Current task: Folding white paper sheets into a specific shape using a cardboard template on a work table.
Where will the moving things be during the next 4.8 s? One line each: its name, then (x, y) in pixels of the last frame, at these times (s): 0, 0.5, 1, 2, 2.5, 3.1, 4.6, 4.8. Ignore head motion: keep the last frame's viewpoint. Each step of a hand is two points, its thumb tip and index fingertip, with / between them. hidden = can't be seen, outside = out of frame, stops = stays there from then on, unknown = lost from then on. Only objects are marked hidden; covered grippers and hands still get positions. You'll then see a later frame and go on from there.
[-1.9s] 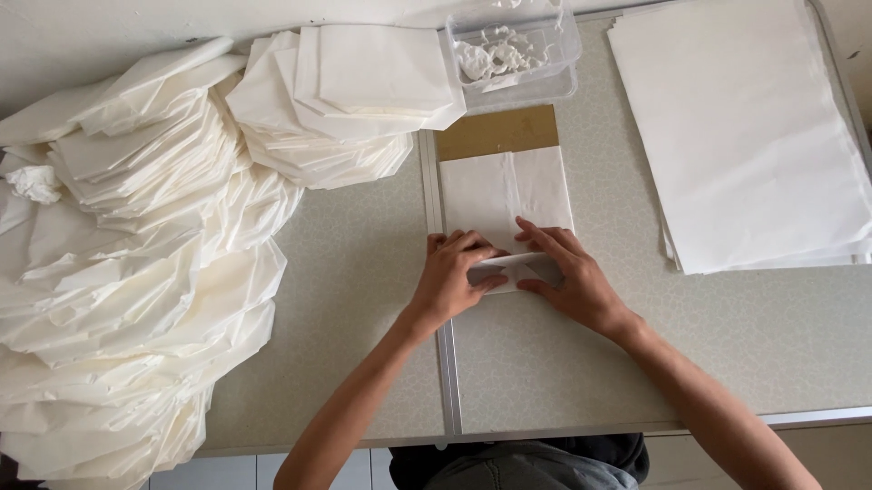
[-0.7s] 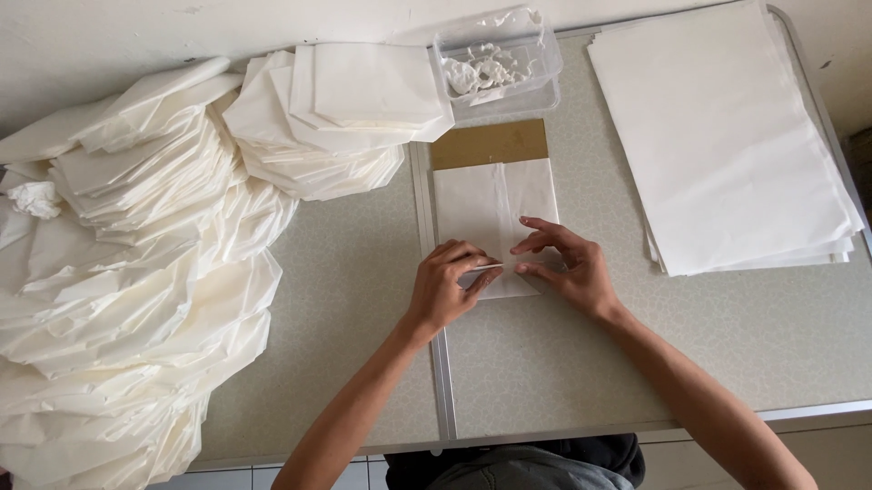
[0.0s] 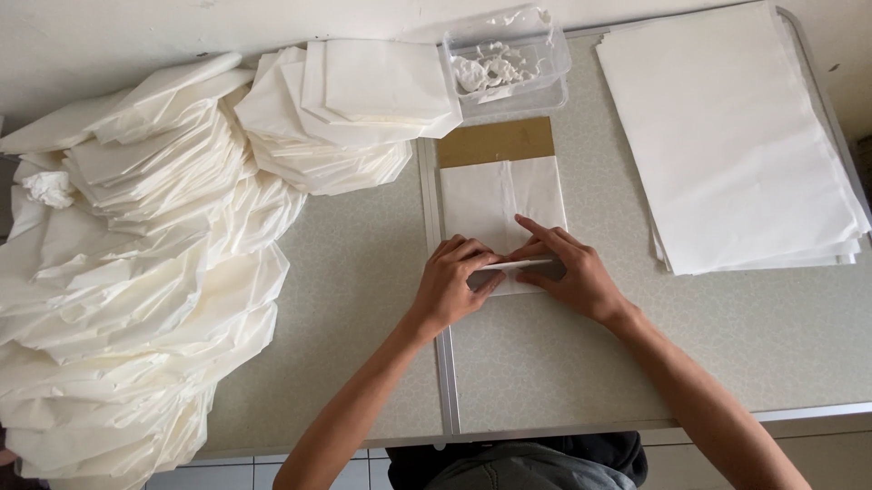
white folded paper bag: (503, 218) (501, 217) (506, 218) (556, 216) (514, 210) (517, 214) (639, 144) (513, 209)
brown cardboard template: (496, 143) (495, 146) (497, 150) (439, 170) (415, 215) (417, 209) (478, 217) (541, 243)
left hand: (504, 275)/(502, 264) (504, 279)/(503, 266) (500, 300)/(505, 281) (442, 258)/(403, 221) (401, 217)/(411, 245) (407, 214)/(413, 242) (405, 221)/(406, 240) (442, 233)/(419, 201)
right hand: (517, 278)/(514, 219) (522, 279)/(516, 221) (519, 301)/(507, 241) (627, 252)/(694, 219) (601, 193)/(616, 157) (597, 201)/(618, 157) (663, 205)/(731, 186) (505, 300)/(499, 232)

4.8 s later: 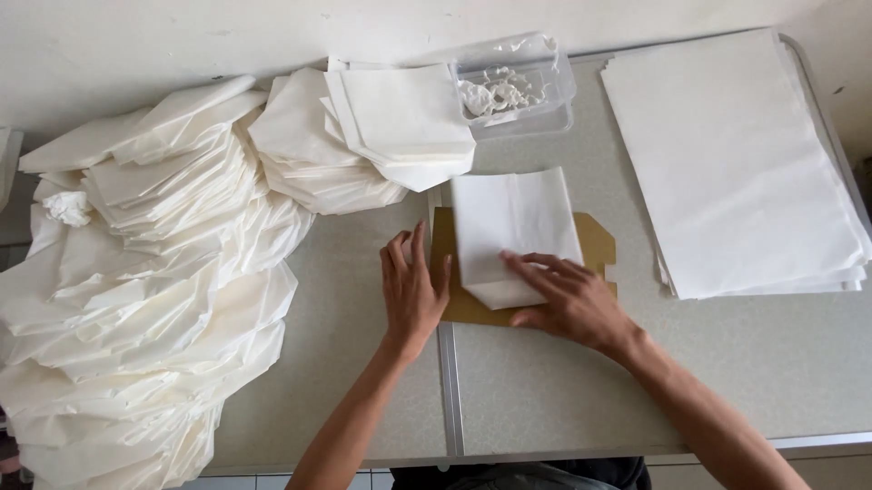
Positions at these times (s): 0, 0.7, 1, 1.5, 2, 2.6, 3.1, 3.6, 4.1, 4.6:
white folded paper bag: (515, 234) (491, 240) (486, 244) (500, 259) (493, 271) (468, 261) (463, 260) (463, 260) (462, 260) (479, 260)
bunch of folded white paper bags: (403, 120) (403, 120) (403, 120) (403, 120) (387, 125) (283, 117) (302, 115) stops
left hand: (445, 255)/(423, 223) (490, 296)/(493, 286) (511, 308)/(515, 302) (525, 326)/(528, 327) (518, 325)/(524, 329) (516, 321)/(514, 324) (517, 315)/(511, 310) (515, 311)/(510, 306) (509, 310)/(515, 306) (507, 329)/(525, 321)
right hand: (507, 323)/(502, 256) (532, 285)/(523, 246) (534, 295)/(522, 251) (545, 263)/(541, 221) (419, 200)/(389, 131) (295, 171)/(242, 89) (503, 260)/(485, 209) (522, 309)/(517, 250) (526, 295)/(527, 240) (536, 295)/(547, 240)

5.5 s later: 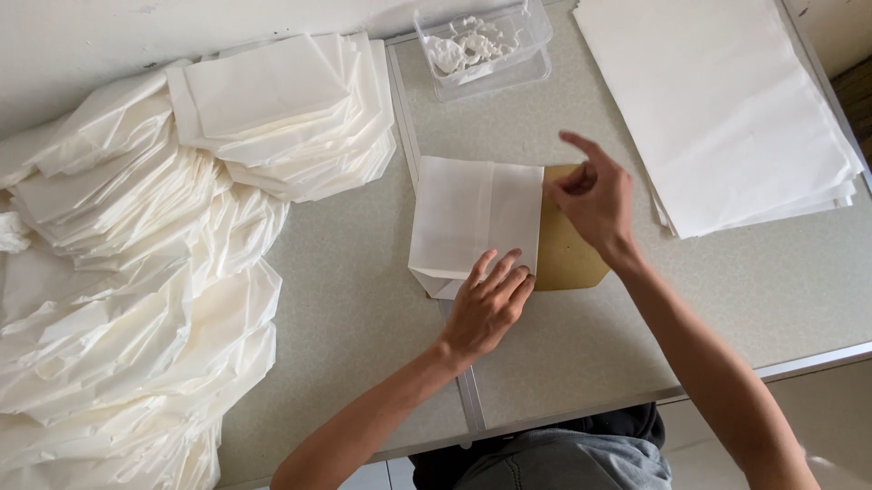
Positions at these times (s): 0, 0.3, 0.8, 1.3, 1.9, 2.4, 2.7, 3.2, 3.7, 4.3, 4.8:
right hand: (551, 190)/(560, 134) (540, 274)/(537, 222) (539, 224)/(536, 182) (533, 277)/(534, 239) (541, 193)/(540, 159) (546, 190)/(545, 155) (534, 272)/(529, 233) (542, 197)/(543, 172) (536, 210)/(533, 176) (542, 283)/(512, 231) (543, 281)/(501, 222)

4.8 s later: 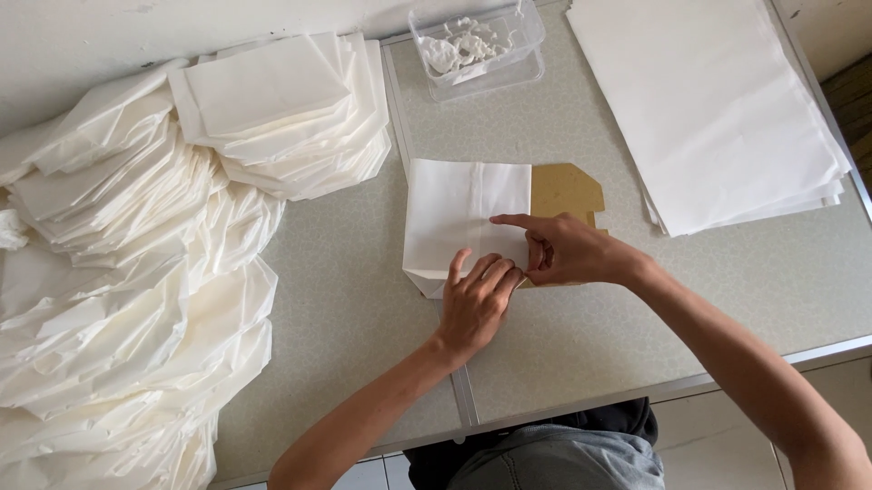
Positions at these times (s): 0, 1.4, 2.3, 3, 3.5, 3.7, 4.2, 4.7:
white folded paper bag: (467, 226) (467, 226) (455, 227) (445, 213) (443, 213) (444, 213) (445, 219) (445, 211)
left hand: (518, 279)/(520, 276) (519, 281)/(521, 277) (501, 266)/(507, 255) (515, 236)/(511, 226) (510, 251)/(510, 231) (510, 253)/(508, 232) (518, 262)/(510, 228) (509, 257)/(505, 212)
right hand: (536, 278)/(494, 220) (537, 235)/(498, 162) (546, 188)/(542, 144) (533, 244)/(511, 191) (529, 249)/(510, 194) (528, 252)/(506, 200) (532, 220)/(525, 175) (523, 232)/(520, 170)

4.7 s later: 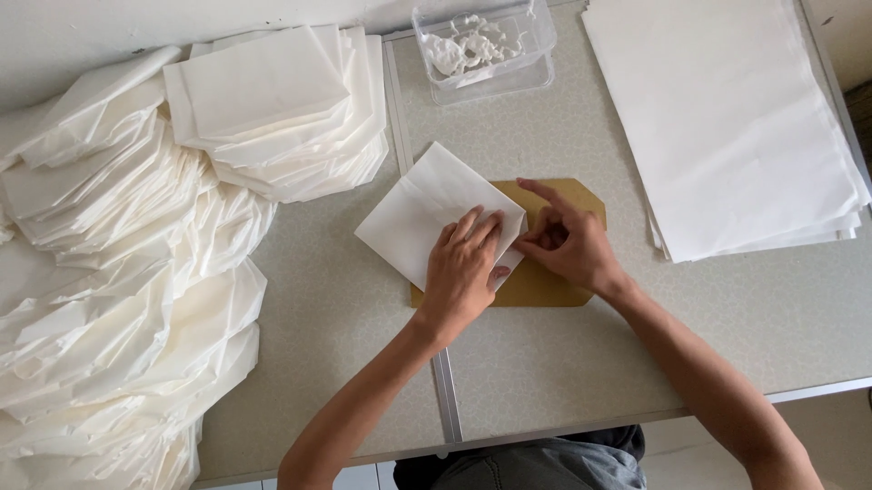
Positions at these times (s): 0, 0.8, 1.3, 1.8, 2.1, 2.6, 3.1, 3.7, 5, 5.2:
white folded paper bag: (440, 222) (440, 223) (443, 224) (443, 227) (448, 253) (447, 243) (444, 244) (447, 246) (438, 230) (443, 234)
left hand: (503, 272)/(502, 226) (491, 260)/(503, 227) (501, 277)/(501, 229) (502, 288)/(498, 221) (521, 295)/(499, 230) (522, 290)/(500, 226) (524, 294)/(500, 222) (525, 292)/(498, 224) (495, 269)/(502, 229) (490, 264)/(500, 232)
right hand: (519, 248)/(520, 184) (516, 258)/(510, 190) (541, 252)/(515, 220) (528, 266)/(504, 217) (536, 255)/(515, 206) (536, 237)/(526, 175) (525, 243)/(521, 184) (531, 230)/(532, 167) (514, 240)/(514, 201) (535, 235)/(528, 184)

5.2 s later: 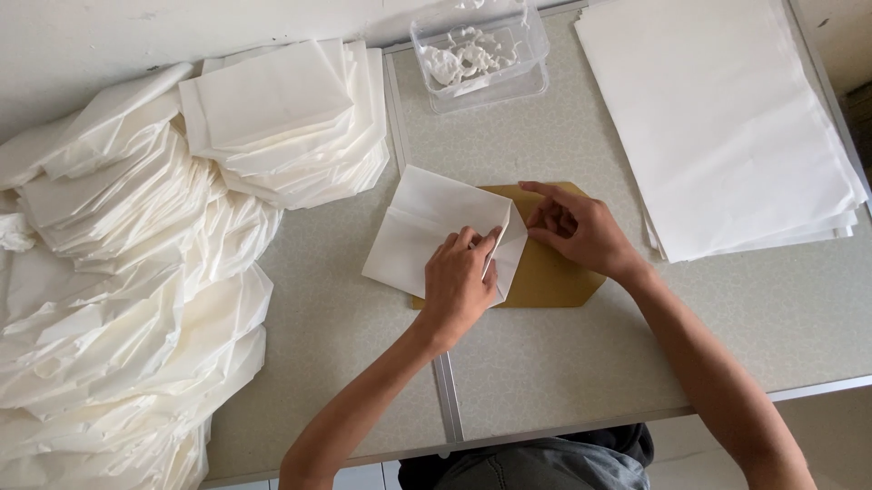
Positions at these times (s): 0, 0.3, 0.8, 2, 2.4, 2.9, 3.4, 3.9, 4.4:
left hand: (489, 266)/(499, 234) (486, 259)/(484, 228) (488, 257)/(483, 223) (474, 263)/(481, 219) (473, 260)/(476, 219) (478, 253)/(472, 220) (481, 250)/(471, 216) (485, 277)/(476, 217) (492, 265)/(453, 218)
right hand: (533, 236)/(524, 187) (527, 237)/(517, 192) (498, 268)/(492, 207) (511, 256)/(498, 198) (508, 287)/(488, 220) (516, 267)/(503, 199) (507, 280)/(498, 197) (514, 290)/(502, 200) (528, 260)/(525, 175)

